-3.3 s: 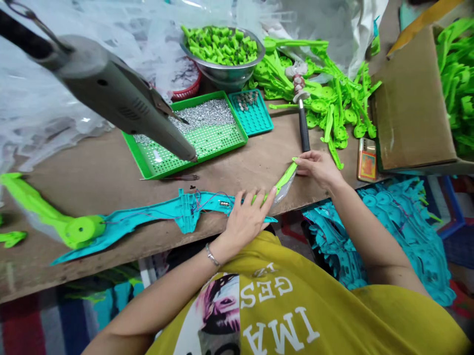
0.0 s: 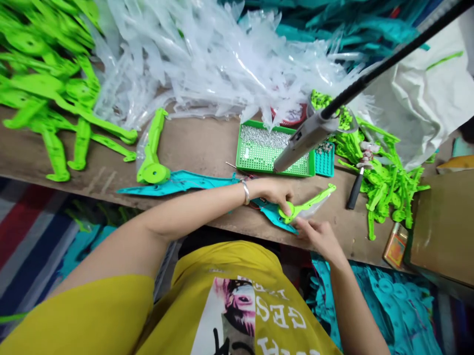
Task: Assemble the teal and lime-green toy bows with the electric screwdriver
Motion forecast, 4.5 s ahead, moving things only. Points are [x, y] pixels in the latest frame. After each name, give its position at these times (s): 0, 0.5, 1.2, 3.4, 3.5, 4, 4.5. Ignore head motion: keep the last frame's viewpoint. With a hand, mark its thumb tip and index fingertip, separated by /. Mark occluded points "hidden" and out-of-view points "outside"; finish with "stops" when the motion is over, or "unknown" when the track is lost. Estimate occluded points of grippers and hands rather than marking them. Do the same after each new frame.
lime-green bow limb with clear blade: [307, 205] [301, 207] [301, 207] [293, 209] [300, 206] stops
grey electric screwdriver: [305, 140] [305, 135] [373, 157] [358, 200] [379, 186] [337, 156] [333, 153]
left hand: [289, 217]/[286, 210] [281, 197]/[278, 195] [243, 162]/[237, 167] [281, 221]/[292, 209] [282, 222]/[291, 208] [281, 220]/[292, 211] [283, 220]/[294, 211]
right hand: [296, 218]/[298, 226] [278, 162]/[296, 138] [328, 154]/[335, 150] [310, 203]/[315, 190] [320, 187]/[327, 176] [302, 158]/[310, 153] [297, 157]/[306, 152]

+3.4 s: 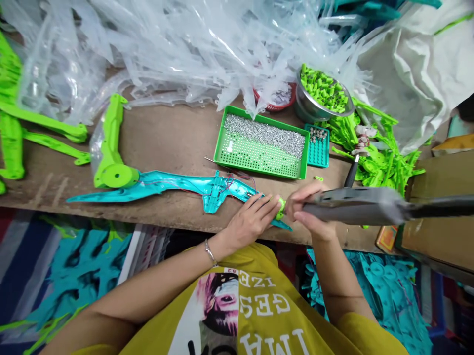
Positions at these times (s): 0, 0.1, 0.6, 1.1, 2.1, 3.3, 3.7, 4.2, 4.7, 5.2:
lime-green bow limb with clear blade: [283, 207] [291, 202] [289, 200] [288, 200] [300, 195] [301, 195] [302, 195] [303, 194] [300, 195] [296, 195]
grey electric screwdriver: [354, 206] [381, 190] [329, 148] [324, 143] [393, 197] [395, 213] [397, 215] [399, 207] [367, 198] [380, 161]
left hand: [271, 218]/[282, 206] [273, 220]/[281, 205] [272, 218]/[283, 208] [274, 218]/[285, 207] [274, 217]/[286, 206] [296, 206]/[296, 208] [294, 204]/[291, 205] [293, 220]/[297, 195] [283, 228]/[289, 208] [286, 227]/[288, 205]
right hand: [299, 205]/[305, 189] [310, 187]/[318, 173] [290, 151]/[300, 144] [284, 149]/[295, 142] [334, 188]/[346, 181] [353, 209]/[361, 194] [344, 207]/[351, 196] [335, 195]/[349, 187] [317, 193]/[328, 189] [326, 161]/[334, 153]

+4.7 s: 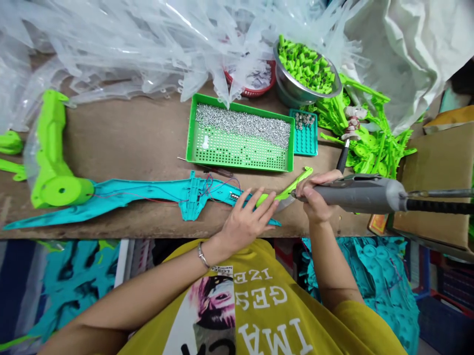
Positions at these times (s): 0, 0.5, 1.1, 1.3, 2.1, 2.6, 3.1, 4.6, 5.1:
grey electric screwdriver: [355, 194] [368, 153] [335, 139] [396, 151] [378, 153] [361, 158] [279, 151] [268, 137] [268, 137]
left hand: [274, 225]/[279, 204] [276, 224]/[277, 201] [274, 222]/[277, 201] [274, 222]/[277, 202] [275, 222]/[277, 202] [275, 228]/[279, 205] [206, 219]/[187, 182] unknown
right hand: [304, 189]/[315, 183] [309, 154]/[319, 143] [292, 140]/[298, 133] [325, 146]/[334, 136] [332, 151]/[338, 151] [319, 165]/[330, 153] [247, 166]/[255, 151] [326, 81]/[320, 71] [303, 87]/[299, 71]

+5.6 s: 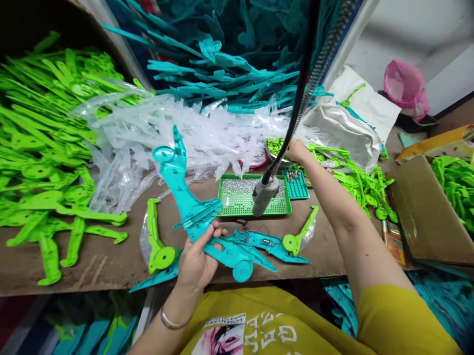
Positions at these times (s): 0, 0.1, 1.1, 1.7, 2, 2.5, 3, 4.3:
teal bow shell with round sockets: [200, 217] [206, 218] [211, 221] [212, 219] [216, 220] [216, 249] [227, 260] [228, 260]
small lime-green peg: hidden hidden [269, 255] [262, 262] [263, 263] [270, 282] [263, 301] hidden
small lime-green peg: hidden hidden [286, 200] [286, 200] [286, 200] [292, 191] [283, 204] [198, 228]
left hand: [216, 223]/[213, 223] [222, 226]/[218, 225] [219, 221]/[223, 232] [216, 214]/[220, 230] [220, 216]/[225, 232] [191, 258]/[221, 230] [220, 248]/[220, 235] [235, 256]/[237, 260]

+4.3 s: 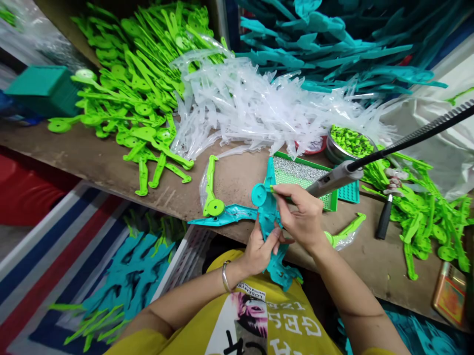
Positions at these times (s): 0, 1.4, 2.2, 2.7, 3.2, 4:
green tray of screws: [304, 180] [304, 180] [304, 180] [304, 180] [295, 176] [301, 175]
teal bow shell with round sockets: [272, 229] [247, 155] [231, 149] [229, 143] [236, 143] [236, 142]
small lime-green peg: hidden [289, 166] [279, 150] [280, 137] [290, 134] [288, 133]
small lime-green peg: [271, 188] [211, 119] [192, 119] [186, 119] [190, 118] [193, 119]
steel bowl of green pegs: [350, 146] [352, 145] [396, 152] [392, 150] stops
left hand: [281, 227]/[278, 232] [231, 137]/[224, 134] [215, 143]/[218, 134] [215, 137]/[219, 129] [219, 137]/[220, 127] [221, 137]/[222, 127]
right hand: [280, 192]/[269, 190] [368, 152]/[369, 158] [405, 166]/[411, 166] [360, 177]/[361, 169] [306, 181]/[304, 166] [318, 186]/[308, 180]

